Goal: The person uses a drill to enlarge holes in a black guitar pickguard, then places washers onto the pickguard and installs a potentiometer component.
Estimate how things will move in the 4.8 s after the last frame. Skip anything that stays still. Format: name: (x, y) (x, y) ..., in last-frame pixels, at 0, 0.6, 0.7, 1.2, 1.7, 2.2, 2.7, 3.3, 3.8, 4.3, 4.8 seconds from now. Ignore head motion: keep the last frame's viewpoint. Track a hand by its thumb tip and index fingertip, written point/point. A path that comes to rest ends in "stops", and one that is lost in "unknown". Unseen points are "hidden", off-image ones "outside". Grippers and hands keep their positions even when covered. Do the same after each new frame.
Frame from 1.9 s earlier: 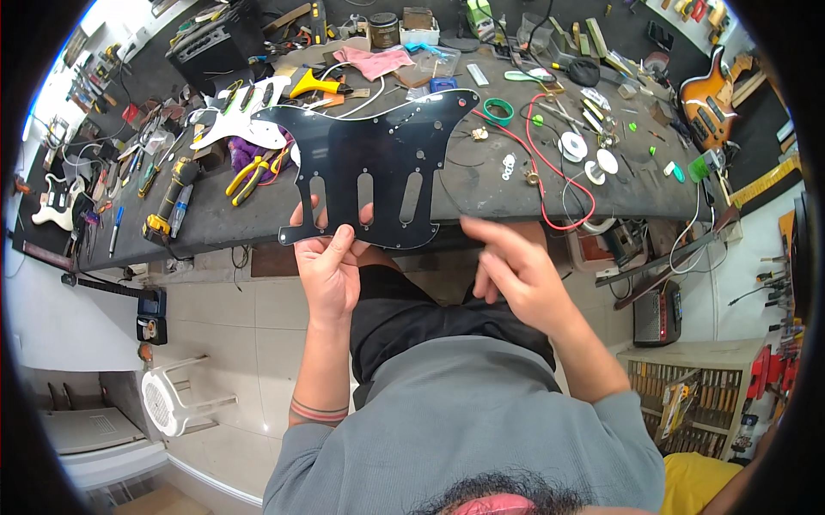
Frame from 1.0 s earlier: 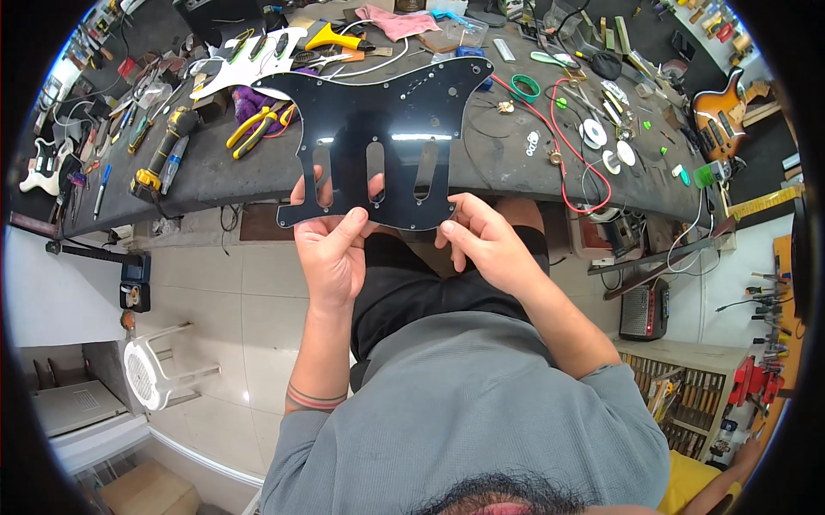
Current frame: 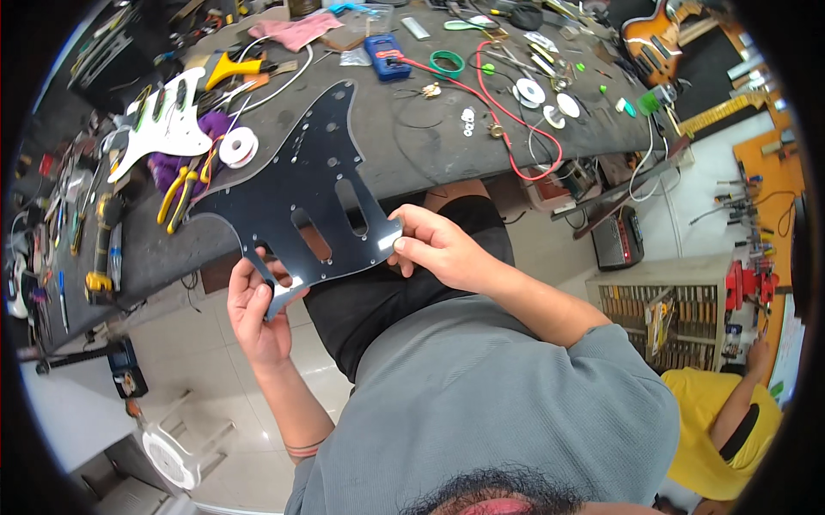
black guitar pickguard: (303, 200) (314, 169) (319, 168) (333, 161) (387, 170) (320, 180) (303, 164) (294, 172) (307, 164) (332, 173) (377, 207)
brass-shaft potentiometer: (496, 130) (496, 130) (496, 130) (496, 130) (496, 130) (496, 130) (496, 130) (496, 130) (489, 130) (522, 132) (460, 157)
left hand: (259, 285)/(256, 248) (282, 236)/(273, 213) (290, 232)/(280, 209) (318, 229)/(301, 205) (357, 233)/(344, 210) (303, 250)/(288, 228) (286, 243)/(275, 217) (274, 242)/(261, 216) (275, 225)/(267, 201) (299, 229)/(292, 206) (334, 261)/(327, 238)
right hand: (395, 240)/(382, 236) (476, 176)/(467, 162) (499, 161)/(493, 149) (491, 147)/(492, 126) (461, 136)/(445, 112) (460, 179)/(445, 175) (626, 317)/(639, 352) (488, 264)/(480, 254) (485, 142)/(492, 124) (524, 136)/(508, 123) (472, 135)/(449, 140)

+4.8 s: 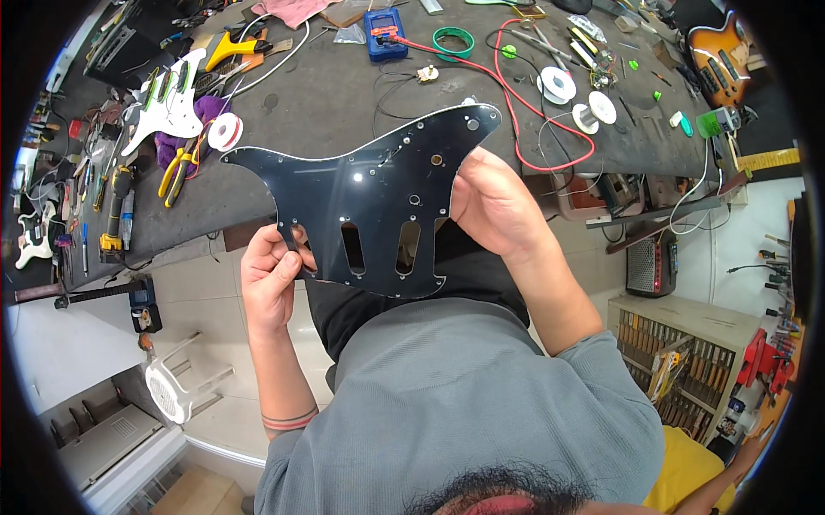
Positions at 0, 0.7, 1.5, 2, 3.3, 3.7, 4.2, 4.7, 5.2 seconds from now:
black guitar pickguard: (358, 200) (218, 181) (289, 170) (287, 160) stops
brass-shaft potentiometer: (437, 160) (461, 146) (482, 133) (428, 116) hidden (414, 104) (417, 106) (420, 107) (423, 108)
left hand: (294, 256)/(294, 231) (182, 258)/(169, 243) (237, 222)/(249, 202) (380, 203)/(400, 185) (430, 126)/(434, 110) (431, 128)/(436, 105) (434, 133)/(434, 124) (417, 119)/(421, 93) (425, 113)/(418, 101)
right hand: (456, 133)/(428, 137) (489, 125)/(497, 125) (493, 135)/(497, 125) (445, 128)/(445, 111) (542, 100)/(538, 87) (525, 136)/(524, 125) (489, 111)/(483, 98) (478, 103)/(482, 97) (485, 89)/(490, 86)

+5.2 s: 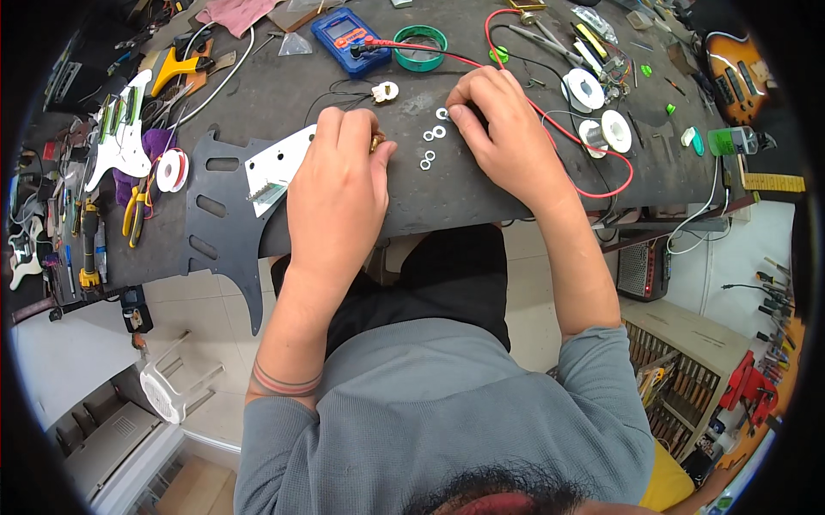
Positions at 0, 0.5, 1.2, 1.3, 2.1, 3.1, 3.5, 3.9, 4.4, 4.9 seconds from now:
black guitar pickguard: (232, 209) (232, 209) (233, 187) (230, 186) (259, 269) (306, 335) (314, 356) (289, 381) (325, 375) (329, 375)
brass-shaft potentiometer: (376, 140) (372, 222) (231, 249) (226, 251) (176, 312) (290, 341) (285, 369) (283, 390) (277, 400) (280, 401)
left hand: (381, 144)/(370, 131) (390, 233)/(387, 204) (239, 263)/(225, 224) (233, 262)/(219, 225) (182, 317)/(170, 289) (299, 340)/(276, 338) (291, 368)/(271, 369) (293, 396)/(265, 399) stops
right hand: (458, 107)/(466, 103) (468, 141)/(464, 136) (322, 143)/(330, 105) (319, 140)/(328, 98) (262, 201)/(280, 194) (299, 350)/(289, 336) (306, 383)/(280, 370) (316, 410)/(290, 403) (335, 359)/(303, 349) (502, 49)/(501, 39)

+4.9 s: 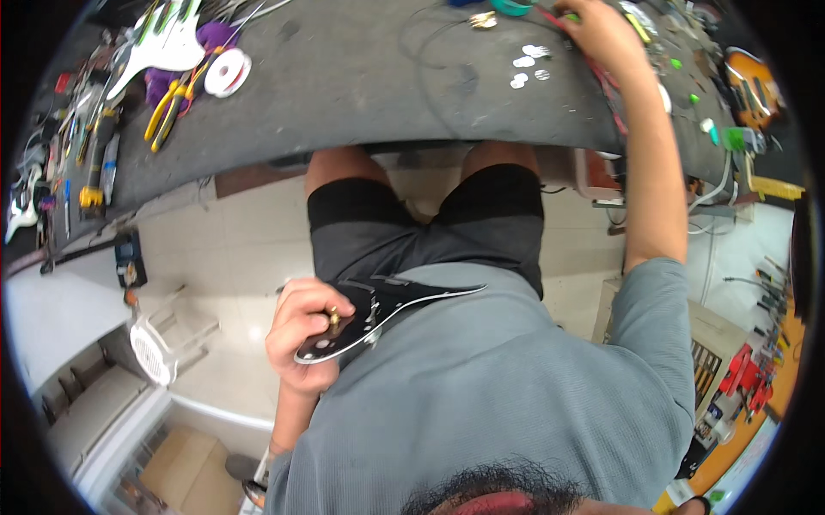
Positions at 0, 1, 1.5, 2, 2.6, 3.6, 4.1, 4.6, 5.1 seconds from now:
black guitar pickguard: (378, 301) (369, 303) (367, 333) (379, 336) (374, 303) (399, 260) (371, 227) (381, 223) (383, 221)
brass-shaft potentiometer: (334, 318) (343, 317) (355, 322) (367, 321) (360, 301) (345, 253) (296, 177) (317, 165) (318, 162)
green control knob: (570, 18) (471, 169) (373, 318) (382, 320) (384, 274) (565, 24) (568, 13) stops
thin metal washer: (543, 75) (543, 75) (543, 75) (543, 75) (543, 75) (543, 75) (519, 81) (492, 89) (462, 100)
left hand: (342, 321)/(320, 315) (330, 344)/(329, 315) (375, 331)/(344, 320) (361, 327)/(337, 320) (361, 312)/(326, 312) (362, 257)/(331, 251) (299, 186)/(284, 169) (323, 170)/(304, 155) (322, 164)/(308, 160)

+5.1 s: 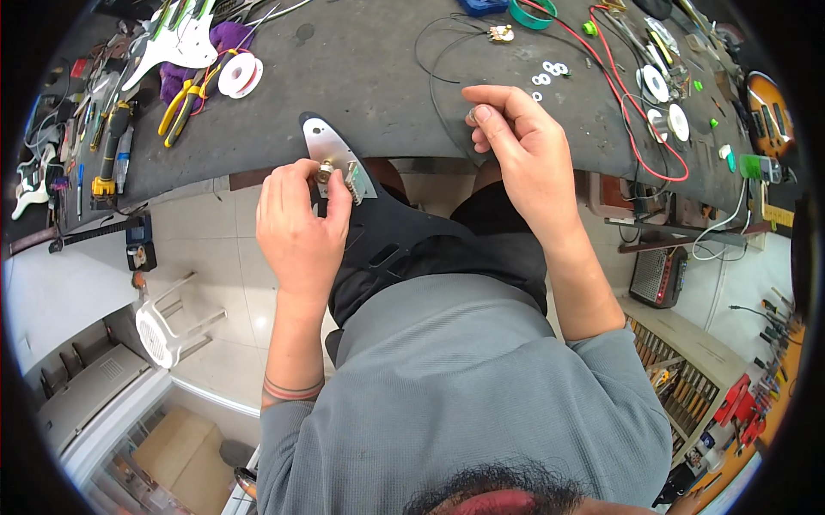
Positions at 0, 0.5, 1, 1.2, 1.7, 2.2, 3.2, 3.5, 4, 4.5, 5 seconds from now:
black guitar pickguard: (387, 234) (339, 186) (339, 186) (339, 186) (339, 186) (346, 237) (382, 265) (392, 267) (392, 274) (396, 260) (398, 257)
brass-shaft potentiometer: (325, 173) (357, 198) (389, 211) (390, 213) (311, 188) (318, 191) (368, 189) (386, 186) (389, 202) (403, 175) (399, 173)
left hand: (329, 174)/(315, 170) (343, 207)/(341, 184) (361, 207)/(378, 187) (360, 209)/(378, 189) (306, 204)/(301, 184) (322, 201)/(305, 190) (366, 188)/(357, 180) (367, 186)/(368, 175) (378, 202)/(384, 185) (388, 185)/(382, 186) (381, 179)/(380, 177)
right hand: (480, 109)/(469, 101) (441, 149)/(422, 143) (409, 195)/(387, 191) (409, 212)/(380, 193) (375, 140)/(373, 122) (338, 171)/(343, 155) (394, 170)/(384, 159) (403, 175)/(403, 170) (408, 183)/(405, 177) (429, 158)/(425, 176) (420, 165)/(417, 175)

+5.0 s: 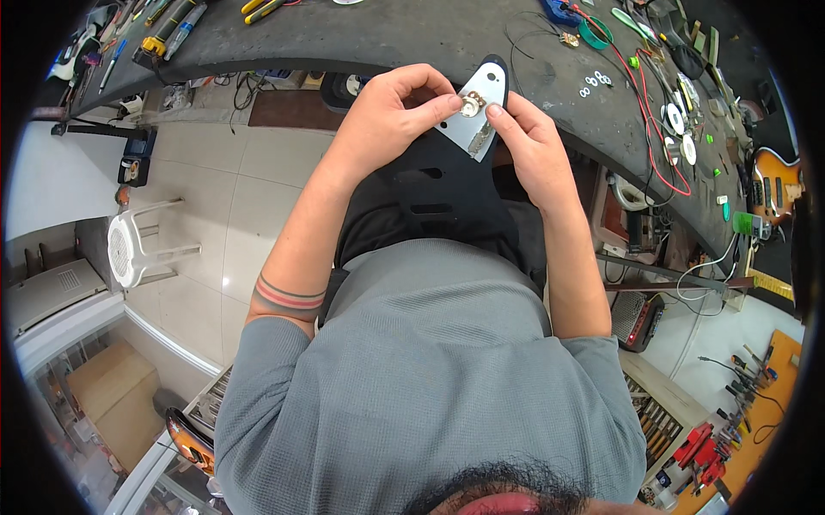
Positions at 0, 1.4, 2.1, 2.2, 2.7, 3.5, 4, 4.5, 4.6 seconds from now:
black guitar pickguard: (449, 175) (454, 177) (452, 177) (453, 177) (449, 176) (446, 174) (450, 190) (384, 158) (351, 168)
brass-shaft potentiometer: (472, 104) (476, 113) (476, 112) (478, 113) (474, 111) (476, 110) (461, 136) (309, 76) (288, 54)
left hand: (456, 103)/(452, 104) (468, 107)/(472, 100) (473, 113)/(471, 105) (473, 115)/(471, 105) (468, 111)/(464, 106) (469, 110)/(468, 102) (458, 145)/(457, 115) (310, 89)/(326, 47) (278, 62)/(306, 29)
right hand: (491, 104)/(481, 116) (486, 111)/(486, 107) (487, 112)/(490, 113) (489, 113)/(492, 114) (474, 114)/(482, 114) (481, 109)/(482, 104) (472, 145)/(489, 142) (574, 94)/(580, 77) (608, 97)/(610, 89)

